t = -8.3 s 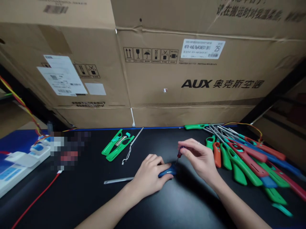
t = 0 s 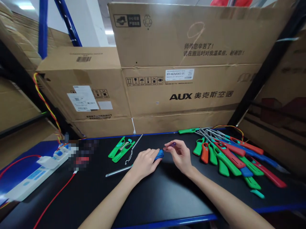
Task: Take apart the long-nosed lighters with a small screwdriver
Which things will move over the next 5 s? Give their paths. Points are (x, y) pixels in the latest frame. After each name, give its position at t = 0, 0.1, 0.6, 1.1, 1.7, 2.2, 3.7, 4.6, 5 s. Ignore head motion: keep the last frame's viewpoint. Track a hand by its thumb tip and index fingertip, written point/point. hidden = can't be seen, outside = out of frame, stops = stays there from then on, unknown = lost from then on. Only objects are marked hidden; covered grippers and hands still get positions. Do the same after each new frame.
left hand: (160, 159)/(160, 152) (160, 159)/(160, 152) (162, 163)/(161, 156) (164, 163)/(163, 156) stops
right hand: (169, 148)/(170, 144) (168, 148)/(170, 144) (168, 147)/(169, 143) (165, 147)/(165, 141) (166, 141)/(161, 138) (167, 143)/(164, 138) (169, 143)/(163, 140) (168, 143)/(163, 137) (163, 151)/(161, 148)

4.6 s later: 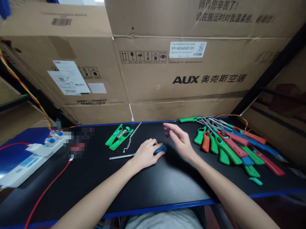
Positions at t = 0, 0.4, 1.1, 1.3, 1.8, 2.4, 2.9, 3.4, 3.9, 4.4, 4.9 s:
blue long-nosed lighter: (157, 150) (156, 151) (157, 150) (156, 151) (156, 151) (156, 152) (156, 153) (155, 156) stops
small purple screwdriver: (167, 134) (167, 135) (167, 138) (166, 139) (173, 129) (171, 129) stops
left hand: (164, 153)/(164, 146) (163, 153)/(164, 146) (164, 153)/(163, 145) (164, 153)/(163, 146) (164, 153)/(164, 146) (164, 154)/(164, 146) (164, 154)/(164, 148) (165, 157)/(165, 151) (164, 159)/(163, 155) stops
right hand: (169, 132)/(164, 125) (164, 140)/(161, 137) (169, 134)/(164, 130) (166, 137)/(163, 132) (176, 128)/(175, 123) (173, 131)/(176, 131) (164, 148)/(164, 149) (171, 152)/(166, 150) (172, 154)/(166, 153) (165, 152)/(168, 154) (171, 155)/(167, 153)

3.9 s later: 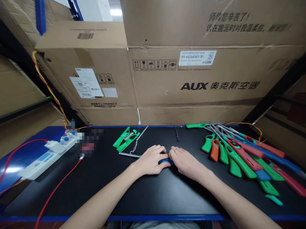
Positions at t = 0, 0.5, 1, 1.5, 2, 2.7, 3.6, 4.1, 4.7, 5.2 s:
blue long-nosed lighter: (160, 161) (161, 161) (161, 161) (161, 162) (162, 161) (161, 167) (175, 157) (178, 143) (175, 149) (173, 163)
teal lighter collar: hidden hidden hidden hidden hidden (143, 162) (168, 140) (181, 128) (182, 139) (183, 148)
left hand: (170, 165)/(169, 160) (171, 166)/(169, 160) (172, 166)/(169, 160) (172, 165)/(170, 159) (172, 166)/(171, 159) (173, 176)/(173, 166) (179, 183)/(185, 180) (170, 160)/(181, 154) (176, 154)/(172, 160) (177, 151)/(177, 161)
right hand: (179, 160)/(172, 158) (171, 157)/(174, 160) (177, 161)/(173, 159) (179, 162)/(173, 159) (174, 153)/(174, 156) (150, 133)/(151, 134) (177, 138)/(174, 141) (180, 139)/(175, 138) (184, 135)/(180, 147) (176, 145)/(181, 158)

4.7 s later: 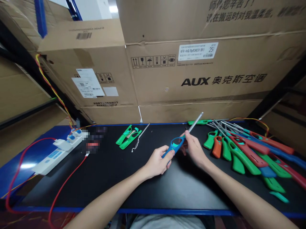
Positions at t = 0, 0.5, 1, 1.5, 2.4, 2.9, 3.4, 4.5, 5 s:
blue long-nosed lighter: (175, 146) (174, 159) (174, 157) (167, 153) (154, 159) (134, 193) (112, 195) (151, 144) (171, 140)
teal lighter collar: (183, 136) (184, 145) (199, 133) (193, 138) (181, 147) hidden hidden (153, 134) (154, 134)
left hand: (176, 151)/(173, 157) (177, 148)/(178, 157) (175, 149)/(170, 159) (170, 145)/(163, 155) (165, 155)/(162, 164) (172, 204)/(166, 200) (155, 200)/(152, 197) (137, 118)/(141, 121) (170, 134)/(169, 129)
right hand: (184, 132)/(181, 144) (176, 142)/(181, 154) (197, 124)/(205, 136) (193, 124)/(205, 135) (171, 146)/(178, 155) (185, 202)/(190, 205) (213, 189)/(206, 185) (158, 133)/(154, 135) (172, 145)/(167, 139)

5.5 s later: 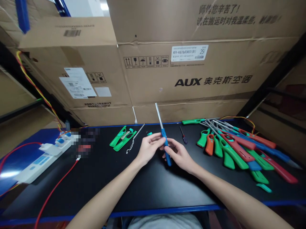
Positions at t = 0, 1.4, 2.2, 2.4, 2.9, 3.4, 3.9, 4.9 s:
blue long-nosed lighter: (165, 142) (166, 146) (166, 143) (166, 144) (166, 142) (164, 143) (160, 153) (164, 152)
left hand: (166, 138)/(165, 134) (167, 144)/(167, 137) (168, 147)/(169, 139) (168, 147)/(170, 140) (167, 144)/(169, 138) (167, 144)/(169, 146) (166, 143)/(165, 150) (165, 142)/(166, 145)
right hand: (164, 148)/(161, 140) (164, 148)/(161, 145) (168, 142)/(166, 149) (169, 144)/(167, 148) (168, 144)/(166, 148) (168, 141)/(167, 143) (168, 139)/(168, 145) (168, 141)/(164, 142)

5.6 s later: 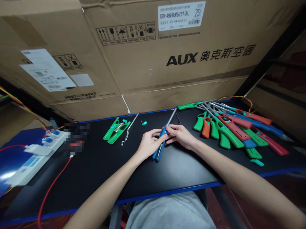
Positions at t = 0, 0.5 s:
blue lighter casing half: (157, 145) (152, 141)
left hand: (169, 136)/(165, 131) (158, 127)/(161, 131)

